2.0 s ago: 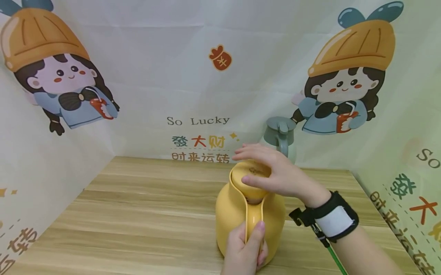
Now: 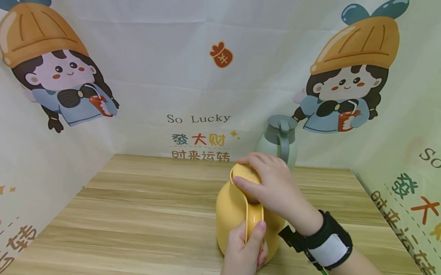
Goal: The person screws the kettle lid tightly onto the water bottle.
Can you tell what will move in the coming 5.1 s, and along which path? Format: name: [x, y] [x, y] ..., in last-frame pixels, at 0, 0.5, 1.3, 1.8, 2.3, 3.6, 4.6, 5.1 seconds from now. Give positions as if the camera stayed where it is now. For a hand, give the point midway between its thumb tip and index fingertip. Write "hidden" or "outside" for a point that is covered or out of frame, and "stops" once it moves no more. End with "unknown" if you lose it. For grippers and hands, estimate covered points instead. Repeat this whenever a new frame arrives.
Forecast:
right hand: [228, 168] [230, 165] [232, 165] [232, 165] [239, 172] [236, 171] [236, 165] [238, 167]

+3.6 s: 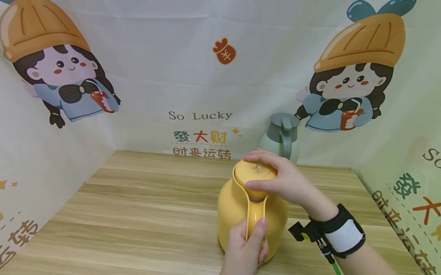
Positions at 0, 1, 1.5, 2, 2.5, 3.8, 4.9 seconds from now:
right hand: [238, 168] [238, 163] [240, 165] [239, 174] [238, 175] [235, 168] [262, 154]

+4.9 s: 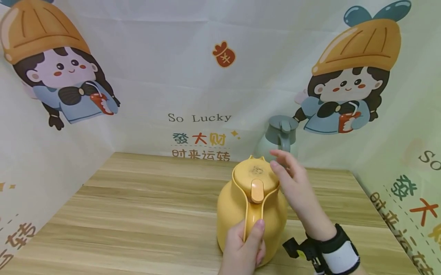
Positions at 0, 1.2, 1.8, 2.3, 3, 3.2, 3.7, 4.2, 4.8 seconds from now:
yellow thermos kettle: [252, 213] [251, 213] [249, 213] [236, 184] [230, 157] [230, 158] [228, 155] stops
yellow kettle lid: [256, 175] [255, 176] [255, 176] [239, 148] [231, 126] [231, 128] [228, 124] stops
left hand: [254, 227] [255, 227] [252, 227] [235, 197] [225, 161] [225, 158] [223, 151] stops
right hand: [261, 157] [272, 191] [269, 191] [257, 165] [247, 142] [247, 143] [246, 142] [244, 143] [244, 151]

